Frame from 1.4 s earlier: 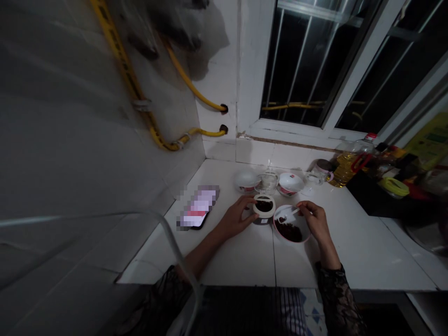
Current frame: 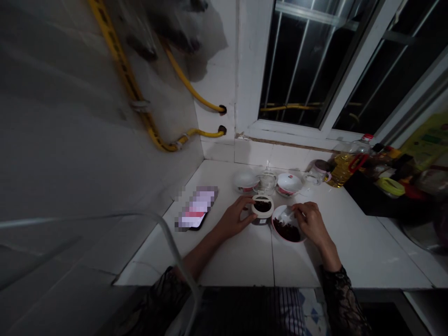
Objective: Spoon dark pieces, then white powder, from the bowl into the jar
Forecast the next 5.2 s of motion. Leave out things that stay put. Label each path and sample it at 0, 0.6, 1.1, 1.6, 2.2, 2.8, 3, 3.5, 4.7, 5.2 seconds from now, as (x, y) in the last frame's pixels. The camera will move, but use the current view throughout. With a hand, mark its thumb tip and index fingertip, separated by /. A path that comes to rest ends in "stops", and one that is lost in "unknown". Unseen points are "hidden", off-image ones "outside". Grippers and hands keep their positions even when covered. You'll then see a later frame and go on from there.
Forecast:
small white plastic spoon: (288, 214) (290, 216) (288, 214) (289, 215) (286, 201) (290, 210) (287, 215) (289, 215) (277, 200) (291, 211)
right hand: (296, 211)/(290, 212) (300, 206)/(297, 209) (294, 209)/(287, 209) (300, 206)/(296, 209) (300, 196)/(295, 196) (302, 205)/(297, 204) (294, 211)/(288, 211) (299, 206)/(296, 209) (290, 198)/(283, 197) (301, 207)/(294, 206)

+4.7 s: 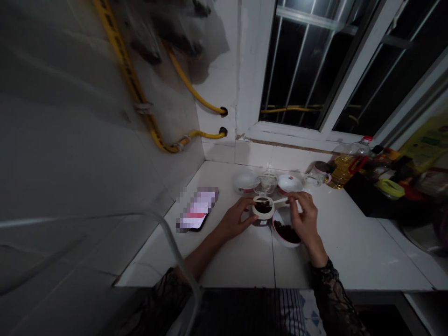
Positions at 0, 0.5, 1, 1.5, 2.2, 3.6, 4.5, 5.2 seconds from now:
small white plastic spoon: (278, 201) (291, 212) (289, 217) (290, 217) (278, 202) (291, 216) (279, 202) (288, 217)
right hand: (290, 199)/(284, 198) (301, 208)/(295, 207) (299, 209)/(295, 211) (301, 208)/(298, 210) (291, 201)/(283, 200) (300, 208)/(298, 211) (292, 202)/(285, 200) (298, 214)/(290, 215)

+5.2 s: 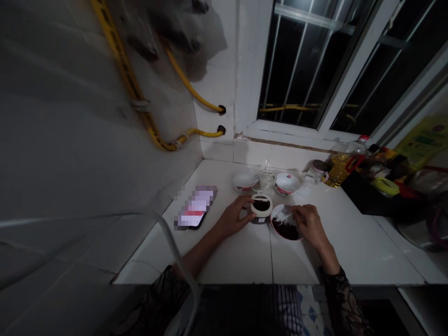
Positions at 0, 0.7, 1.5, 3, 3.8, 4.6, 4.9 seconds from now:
small white plastic spoon: (286, 215) (288, 214) (289, 204) (288, 215) (290, 212) (281, 199) (289, 206)
right hand: (295, 212)/(288, 213) (297, 207)/(295, 210) (302, 199)/(298, 199) (299, 207)/(296, 209) (301, 207)/(298, 208) (297, 199)/(292, 198) (296, 199)/(291, 200)

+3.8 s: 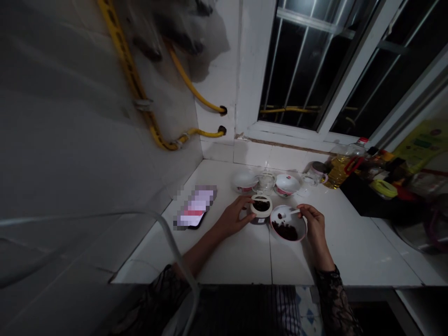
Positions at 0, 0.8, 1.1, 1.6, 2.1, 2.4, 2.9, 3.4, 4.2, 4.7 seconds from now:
small white plastic spoon: (290, 213) (281, 200) (289, 207) (287, 210) (287, 213) (288, 211) (285, 212) (275, 201) (285, 213) (287, 213)
right hand: (300, 208)/(298, 209) (297, 200)/(291, 199) (295, 200)/(290, 201) (296, 205)/(291, 206) (292, 206)/(288, 209) (294, 204)/(292, 207) (293, 204)/(292, 207) (287, 201)/(281, 201) (291, 208)/(286, 212) (296, 205)/(293, 209)

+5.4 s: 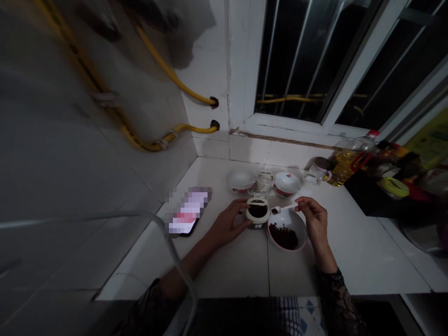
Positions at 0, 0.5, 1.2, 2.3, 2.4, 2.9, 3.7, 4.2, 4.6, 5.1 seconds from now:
small white plastic spoon: (285, 207) (284, 208) (286, 218) (286, 205) (283, 202) (288, 211) (286, 219) (287, 218) (284, 202) (288, 208)
right hand: (299, 202)/(296, 203) (300, 208)/(292, 207) (296, 211)/(291, 214) (300, 200)/(296, 201) (300, 200)/(294, 199) (302, 207)/(296, 207) (297, 210)/(293, 213) (297, 210)/(295, 212) (300, 199)/(295, 199) (303, 205)/(296, 205)

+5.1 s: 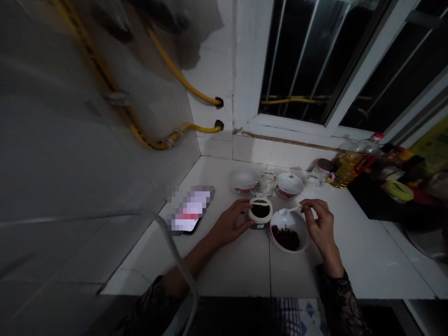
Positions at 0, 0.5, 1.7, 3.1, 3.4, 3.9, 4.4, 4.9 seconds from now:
small white plastic spoon: (291, 209) (286, 219) (286, 205) (290, 220) (290, 220) (289, 216) (276, 208) (286, 220)
right hand: (306, 206)/(300, 206) (293, 216)/(287, 218) (302, 202)/(297, 202) (300, 212)/(297, 214) (300, 212)/(296, 214) (301, 207)/(298, 208) (292, 213)/(281, 210) (293, 216)/(286, 216)

